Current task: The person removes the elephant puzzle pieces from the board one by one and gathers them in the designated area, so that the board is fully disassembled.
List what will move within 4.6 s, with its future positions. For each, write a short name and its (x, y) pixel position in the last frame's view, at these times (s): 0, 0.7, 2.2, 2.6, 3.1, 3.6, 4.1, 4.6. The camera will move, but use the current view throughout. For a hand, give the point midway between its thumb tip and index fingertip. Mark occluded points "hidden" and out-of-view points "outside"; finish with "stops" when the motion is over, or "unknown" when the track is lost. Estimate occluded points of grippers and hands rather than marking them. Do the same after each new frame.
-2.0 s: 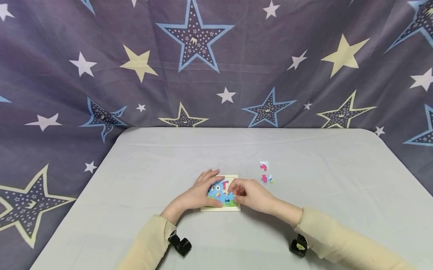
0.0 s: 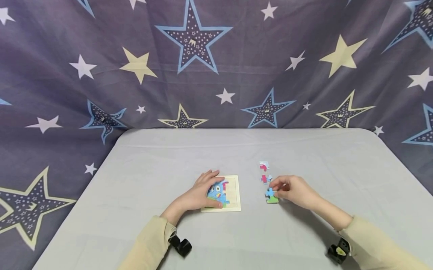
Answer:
right hand: (268, 191) (268, 193) (268, 194) (266, 191) (250, 186) (239, 183) (228, 181) (224, 181)

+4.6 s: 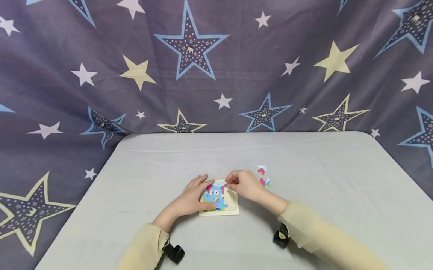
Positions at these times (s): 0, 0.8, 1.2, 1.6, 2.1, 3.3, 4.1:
pale blue puzzle piece with pink tab: (219, 185) (218, 185) (218, 184) (218, 184) (218, 184) (235, 170) (255, 163)
right hand: (222, 184) (215, 188) (215, 187) (215, 187) (216, 184) (232, 169) (253, 161)

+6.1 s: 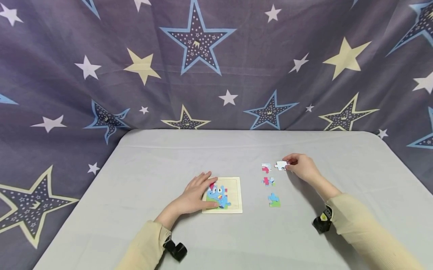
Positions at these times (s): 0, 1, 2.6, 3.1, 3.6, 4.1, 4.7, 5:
right hand: (280, 163) (280, 163) (255, 168) (234, 176) (222, 183) (218, 190) stops

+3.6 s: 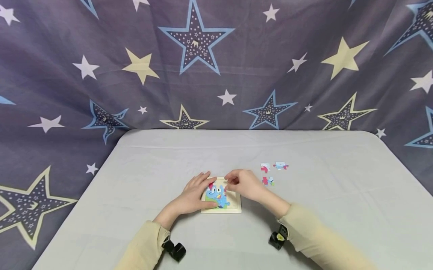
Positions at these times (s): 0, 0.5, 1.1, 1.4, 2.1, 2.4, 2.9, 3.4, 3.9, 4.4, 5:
blue puzzle piece with elephant eye: (221, 192) (221, 192) (220, 191) (221, 191) (222, 191) (222, 190) (224, 188) (231, 183) (243, 180) (257, 178) (269, 176)
right hand: (222, 183) (217, 190) (217, 192) (217, 192) (218, 191) (219, 189) (220, 186) (226, 178) (238, 174) (253, 173) (267, 171)

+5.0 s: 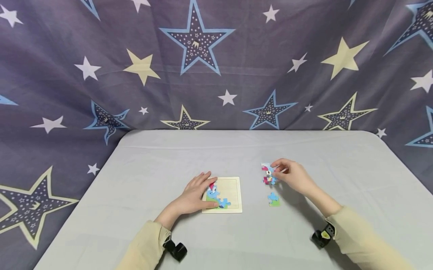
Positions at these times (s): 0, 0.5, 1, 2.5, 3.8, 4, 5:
blue puzzle piece with elephant eye: (270, 175) (279, 176) (286, 179) (286, 180) hidden hidden (287, 180)
right hand: (267, 170) (276, 170) (281, 172) (283, 176) (260, 180) (253, 182) (224, 195)

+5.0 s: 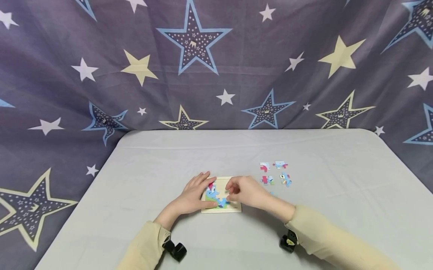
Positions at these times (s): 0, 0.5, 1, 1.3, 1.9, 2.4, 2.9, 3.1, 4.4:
blue and green edge puzzle piece: (223, 202) (223, 202) (222, 202) (222, 202) (223, 201) (225, 198) (230, 195) (232, 194) (266, 186)
right hand: (223, 194) (219, 200) (220, 203) (220, 203) (221, 201) (223, 196) (229, 193) (231, 192) (264, 182)

